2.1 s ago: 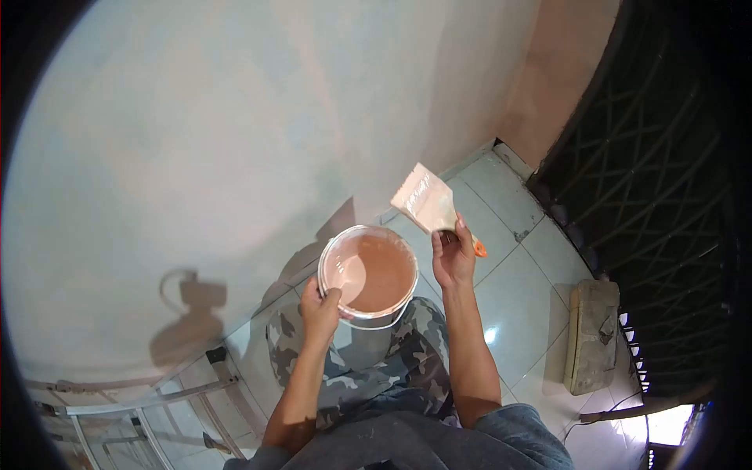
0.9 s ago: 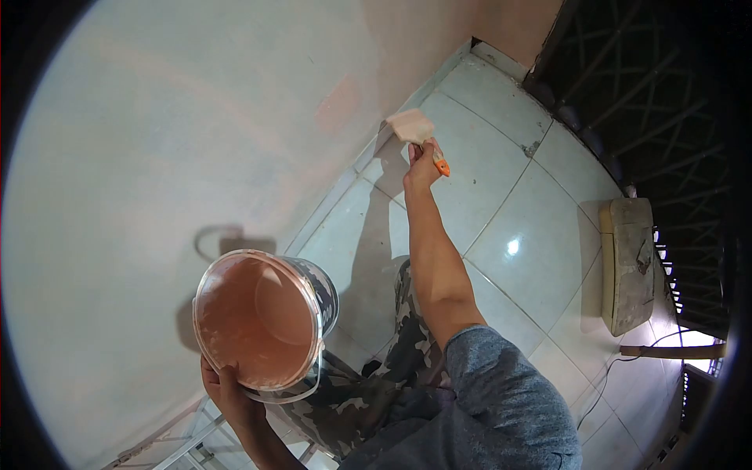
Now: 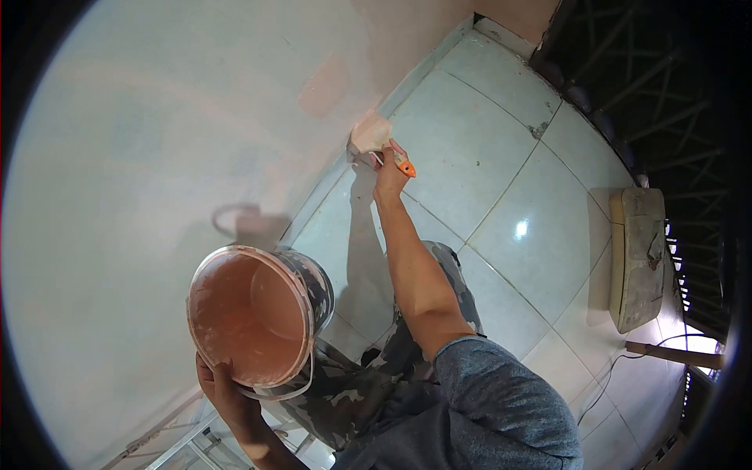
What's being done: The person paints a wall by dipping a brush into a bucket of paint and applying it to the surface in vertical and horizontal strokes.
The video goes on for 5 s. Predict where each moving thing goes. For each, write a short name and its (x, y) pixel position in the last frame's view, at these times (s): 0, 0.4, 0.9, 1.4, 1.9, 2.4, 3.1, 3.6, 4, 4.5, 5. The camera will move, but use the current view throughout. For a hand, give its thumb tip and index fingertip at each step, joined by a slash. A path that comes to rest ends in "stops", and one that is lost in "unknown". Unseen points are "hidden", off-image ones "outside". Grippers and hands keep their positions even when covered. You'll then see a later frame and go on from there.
wide paintbrush with orange handle tip: (381, 141) (364, 162) (404, 129) (400, 117) (390, 109) (399, 0) (412, 107) (400, 95) outside (411, 93) outside
right hand: (388, 145)/(389, 141) (370, 165)/(372, 161) (412, 129)/(413, 126) (407, 115)/(407, 112) (398, 107)/(399, 103) (427, 0)/outside (419, 103)/(419, 102) (406, 91)/(408, 92) outside (419, 90)/(419, 88) outside

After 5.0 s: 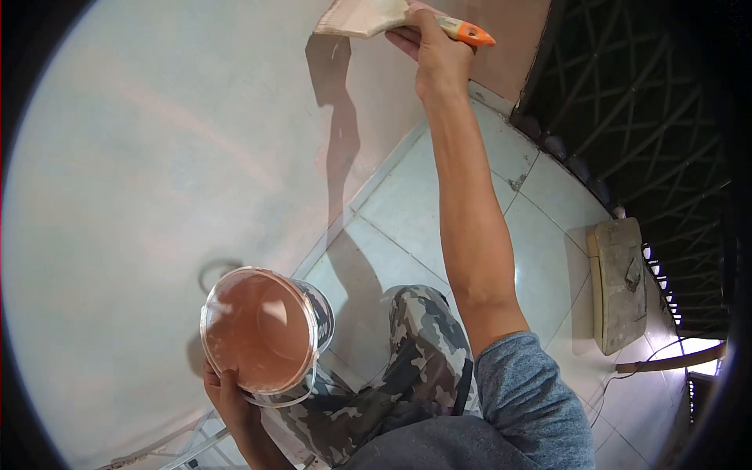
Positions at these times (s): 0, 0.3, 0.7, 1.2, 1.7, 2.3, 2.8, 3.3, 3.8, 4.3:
paint bucket: (266, 331) (257, 333) (255, 339) (259, 339) (259, 342) (257, 341) (256, 342) (247, 345) stops
wide paintbrush with orange handle tip: (397, 16) (407, 118) (398, 181) (393, 181) (366, 159) (397, 171) (359, 191) (375, 177) (365, 207) (341, 189)
left hand: (233, 369)/(223, 349) (230, 372)/(219, 353) (226, 376)/(216, 358) (226, 378)/(218, 358) (226, 380)/(217, 360) (226, 379)/(218, 360) (227, 378)/(219, 360) (221, 383)/(211, 364) (211, 385)/(204, 368) (210, 387)/(203, 368)
right hand: (413, 12)/(411, 7) (419, 116)/(419, 113) (403, 179)/(403, 174) (398, 180)/(397, 176) (372, 154)/(370, 152) (403, 170)/(402, 166) (360, 190)/(363, 185) (385, 178)/(385, 171) (368, 210)/(368, 204) (346, 188)/(347, 186)

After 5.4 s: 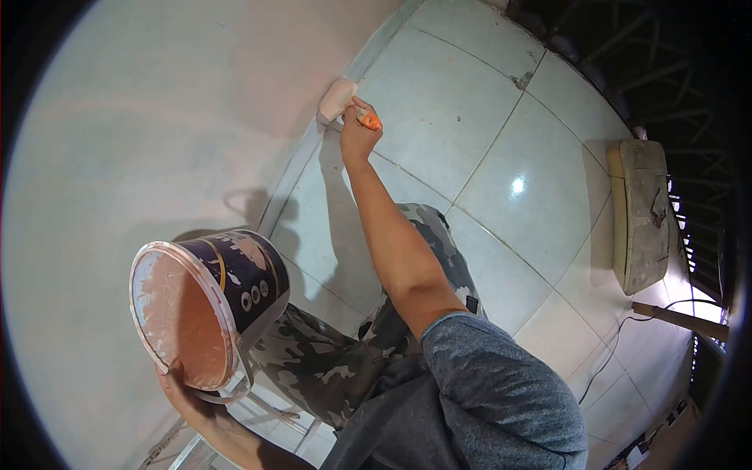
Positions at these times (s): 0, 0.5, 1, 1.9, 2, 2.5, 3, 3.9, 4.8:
paint bucket: (208, 307) (206, 309) (203, 315) (190, 318) (190, 320) (185, 323) (181, 324) (183, 319) (190, 319)
wide paintbrush with orange handle tip: (348, 106) (326, 139) (337, 102) (327, 52) (291, 20) outside hidden hidden hidden
left hand: (166, 364)/(164, 345) (167, 368)/(164, 347) (172, 374)/(164, 345) (174, 376)/(162, 353) (173, 375)/(160, 354) (175, 377)/(161, 357) (170, 380)/(158, 362) (176, 366)/(161, 350) (178, 364)/(166, 347)
right hand: (351, 106)/(351, 100) (332, 141)/(331, 134) (340, 99)/(341, 97) (335, 46)/(337, 44) (292, 8)/(297, 9) outside unknown

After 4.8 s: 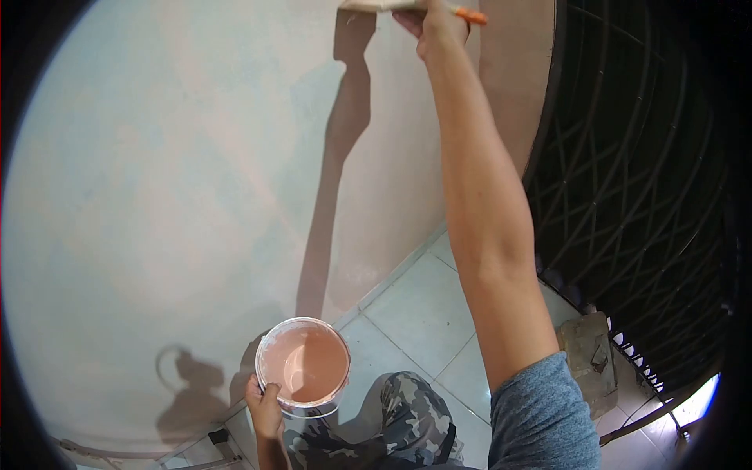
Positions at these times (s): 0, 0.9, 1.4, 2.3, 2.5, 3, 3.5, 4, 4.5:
paint bucket: (303, 364) (330, 369) (338, 374) (342, 378) (343, 376) stops
wide paintbrush with orange handle tip: (407, 6) (428, 0) (386, 107) (406, 289) (412, 331) (380, 358) (345, 372) (346, 375) (366, 367)
left hand: (274, 384)/(270, 373) (303, 386)/(300, 381) (315, 387)/(310, 384) (319, 389)/(316, 386) (321, 383)/(318, 381) (326, 377)/(319, 376) stops
right hand: outside outside (394, 91)/(403, 96) (423, 290)/(420, 285) (424, 333)/(424, 329) (387, 354)/(386, 349) (342, 364)/(349, 361) (345, 371)/(351, 366) (370, 361)/(370, 360)

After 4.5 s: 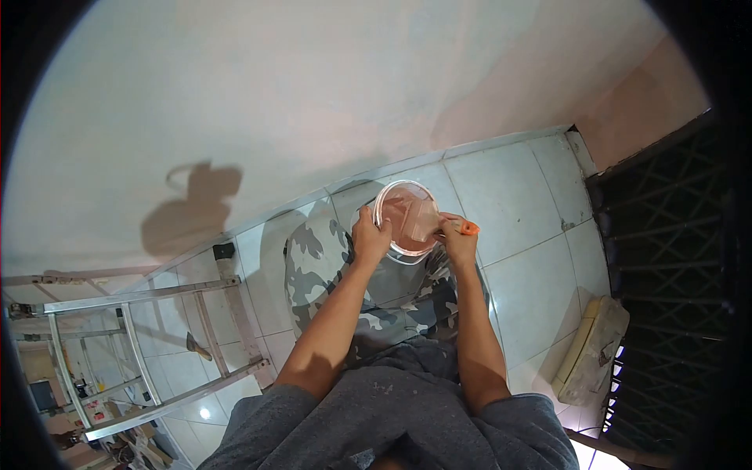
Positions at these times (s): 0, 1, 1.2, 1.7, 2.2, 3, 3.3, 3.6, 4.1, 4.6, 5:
wide paintbrush with orange handle tip: (434, 222) (500, 126) (505, 96) (527, 64) (487, 122) (478, 139) (562, 7) (511, 68) outside (532, 102) hidden
right hand: (443, 218)/(440, 215) (518, 136)/(514, 132) (516, 92)/(514, 94) (547, 78)/(541, 74) (497, 116)/(495, 119) (487, 139)/(485, 137) (591, 23)/(581, 17) (531, 82)/(526, 77) outside/(612, 0) (545, 101)/(541, 99) unknown

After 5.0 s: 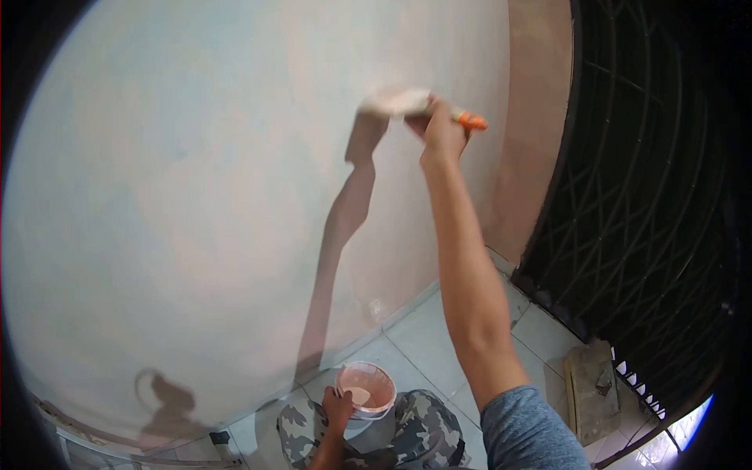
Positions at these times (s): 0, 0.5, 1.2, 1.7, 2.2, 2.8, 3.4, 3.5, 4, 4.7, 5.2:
wide paintbrush with orange handle tip: (419, 107) (415, 227) (438, 161) (454, 68) (458, 204) (463, 82) (480, 43) (479, 53) (471, 285) (403, 375) (435, 321)
right hand: (436, 98)/(433, 100) (424, 215)/(422, 216) (453, 159)/(451, 162) (466, 64)/(467, 71) (465, 197)/(464, 197) (478, 83)/(475, 82) (493, 42)/(498, 49) (494, 54)/(487, 55) (480, 288)/(477, 286) (411, 373)/(408, 371) (441, 320)/(440, 317)

